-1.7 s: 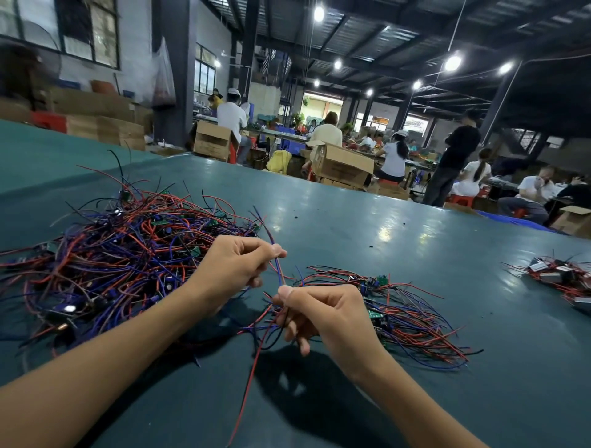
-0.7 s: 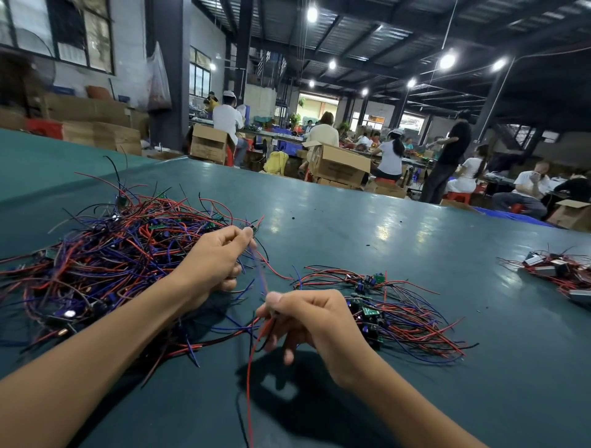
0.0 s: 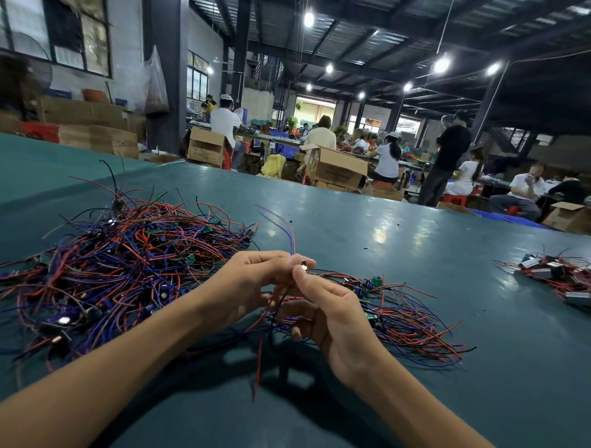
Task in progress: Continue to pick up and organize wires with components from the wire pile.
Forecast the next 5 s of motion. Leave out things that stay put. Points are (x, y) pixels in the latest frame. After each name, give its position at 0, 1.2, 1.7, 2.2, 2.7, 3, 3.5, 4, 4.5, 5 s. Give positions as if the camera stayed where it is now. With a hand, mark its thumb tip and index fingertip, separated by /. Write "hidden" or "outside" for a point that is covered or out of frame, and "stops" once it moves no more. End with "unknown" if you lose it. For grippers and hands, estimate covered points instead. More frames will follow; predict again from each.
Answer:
small circuit board with red, black and blue wires: (297, 268) (269, 264) (254, 257) (266, 250) (261, 238) (263, 244) (270, 251) (266, 257) (284, 250) (299, 268)
left hand: (300, 259)/(313, 267) (267, 254)/(278, 262) (249, 248)/(260, 253) (263, 249)/(282, 249) (260, 220)/(271, 243) (264, 230)/(263, 249) (272, 242)/(268, 254) (269, 249)/(285, 260) (288, 257)/(285, 249) (297, 271)/(301, 257)
right hand: (289, 268)/(272, 277) (282, 299)/(282, 320) (275, 316)/(294, 341) (254, 349)/(270, 388) (267, 368)/(267, 377) (269, 370)/(262, 373) (269, 372)/(262, 373) (269, 373)/(261, 370) (281, 295)/(278, 320) (316, 264)/(311, 271)

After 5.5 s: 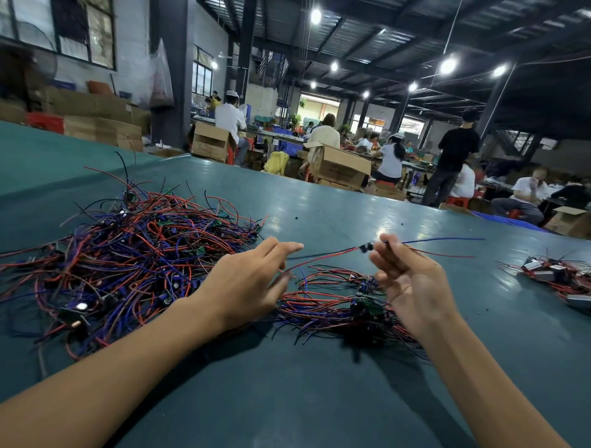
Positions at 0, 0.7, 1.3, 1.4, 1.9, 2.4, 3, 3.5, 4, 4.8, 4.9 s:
small circuit board with red, black and blue wires: (367, 248) (376, 281) (372, 281) (374, 281) (374, 281) hidden hidden hidden hidden hidden hidden
small circuit board with red, black and blue wires: hidden hidden hidden hidden hidden hidden (310, 281) (276, 251) (281, 250) stops
left hand: (291, 275)/(301, 243) (218, 264)/(211, 251) (219, 252)/(222, 251) (219, 251)/(226, 247) (260, 236)/(273, 224) (320, 263)/(339, 252) (322, 289)/(326, 238) (285, 253)/(283, 239) (288, 250)/(292, 239) stops
right hand: (390, 240)/(376, 239) (414, 268)/(404, 270) (420, 273)/(409, 275) (422, 270)/(413, 275) (414, 247)/(422, 229) (310, 290)/(317, 286) (318, 279)/(314, 282) (330, 271)/(331, 247) (392, 292)/(376, 278) (383, 275)/(384, 288) (374, 288)/(381, 297)

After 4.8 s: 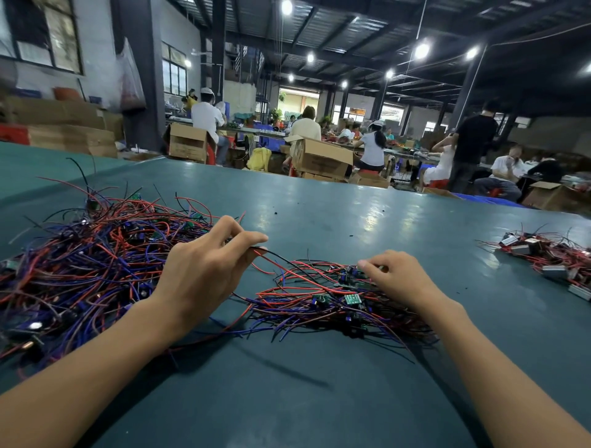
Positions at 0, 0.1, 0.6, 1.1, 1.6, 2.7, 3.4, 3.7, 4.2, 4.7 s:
small circuit board with red, black and blue wires: (249, 247) (250, 248) (249, 246) (245, 245) (243, 225) (264, 251) (245, 232) (273, 248) (301, 255) (313, 252)
left hand: (258, 246)/(260, 235) (258, 246)/(262, 236) (257, 246)/(261, 236) (252, 242)/(256, 230) (246, 226)/(248, 187) (266, 261)/(271, 250) (257, 237)/(247, 225) (277, 251)/(272, 236) (284, 260)/(276, 259) (244, 246)/(245, 253)
right hand: (361, 263)/(364, 276) (353, 277)/(361, 285) (358, 287)/(357, 287) (363, 252)/(363, 238) (327, 292)/(329, 278) (315, 245)/(309, 246) (350, 230)/(340, 220) (292, 250)/(279, 268) (304, 250)/(298, 260) (319, 248)/(313, 258)

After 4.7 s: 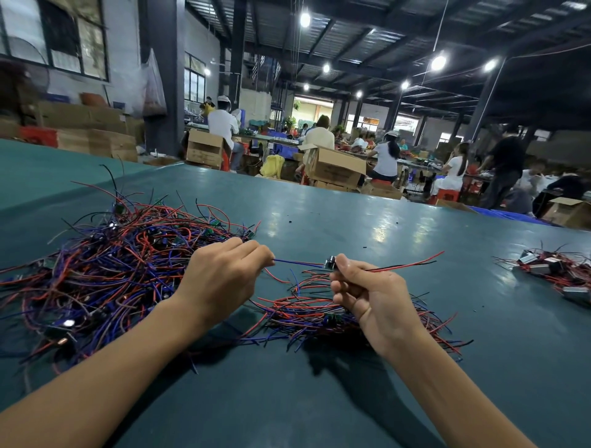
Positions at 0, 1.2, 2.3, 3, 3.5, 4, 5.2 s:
left hand: (263, 255)/(264, 262) (251, 252)/(250, 251) (279, 263)/(264, 274) (212, 273)/(219, 266) (221, 290)/(214, 289) (259, 241)/(265, 234) (189, 289)/(210, 291)
right hand: (337, 261)/(331, 270) (413, 246)/(402, 249) (450, 262)/(447, 249) (316, 307)/(301, 313) (320, 305)/(307, 308) (319, 306)/(306, 304) (310, 307)/(295, 301)

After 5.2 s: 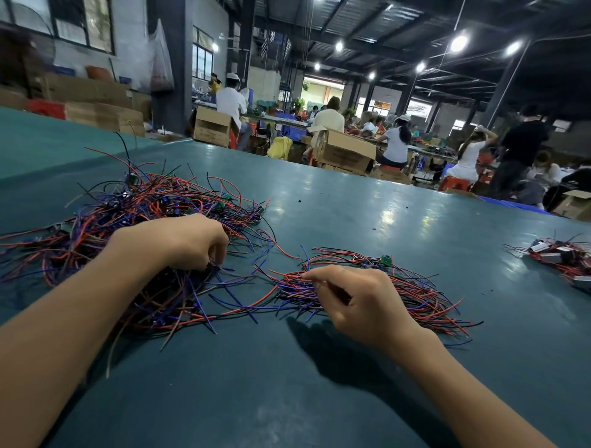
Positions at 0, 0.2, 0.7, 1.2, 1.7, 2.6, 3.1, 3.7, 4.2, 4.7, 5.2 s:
small circuit board with red, black and blue wires: hidden hidden (253, 229) (229, 180) (282, 217) (311, 282) (318, 291) (307, 256) (313, 247) (265, 217) (279, 216)
left hand: (202, 258)/(222, 261) (209, 260)/(215, 256) (256, 235)/(255, 220) (233, 182)/(230, 170) (280, 215)/(293, 214) (318, 280)/(321, 284) (331, 291)/(330, 296) (310, 244)/(321, 257) (312, 236)/(319, 250) (266, 210)/(272, 222) (275, 219)/(286, 216)
right hand: (322, 279)/(308, 272) (323, 280)/(308, 274) (324, 279)/(310, 272) (325, 278)/(310, 271) (324, 262)/(318, 245) (327, 244)/(314, 254) (354, 244)/(350, 257) (395, 226)/(377, 239) (306, 264)/(295, 285) (306, 268)/(348, 309) (291, 280)/(315, 324)

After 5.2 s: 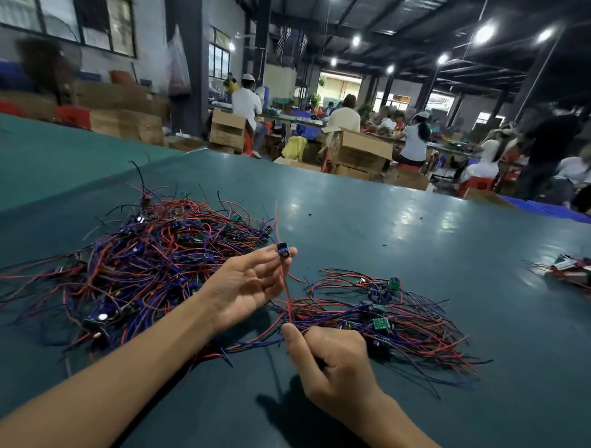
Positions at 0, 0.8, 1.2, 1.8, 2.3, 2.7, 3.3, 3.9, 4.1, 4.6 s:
small circuit board with red, black and blue wires: (283, 250) (286, 253) (286, 253) (295, 256) (296, 263) (304, 287) (351, 284) (379, 309) stops
left hand: (279, 253)/(290, 249) (283, 259)/(285, 252) (282, 255)/(291, 246) (296, 265)/(302, 250) (293, 275)/(304, 254) (300, 293)/(324, 273) (305, 291)/(318, 286) (310, 299)/(309, 301) (287, 264)/(276, 271) (226, 264)/(220, 257)
right hand: (292, 321)/(315, 365) (285, 319)/(316, 355) (289, 317)/(319, 353) (288, 325)/(318, 360) (291, 321)/(310, 356) (317, 300)/(313, 293) (415, 268)/(402, 270) (478, 302)/(489, 306) (518, 263)/(543, 258) (189, 374)/(169, 370)

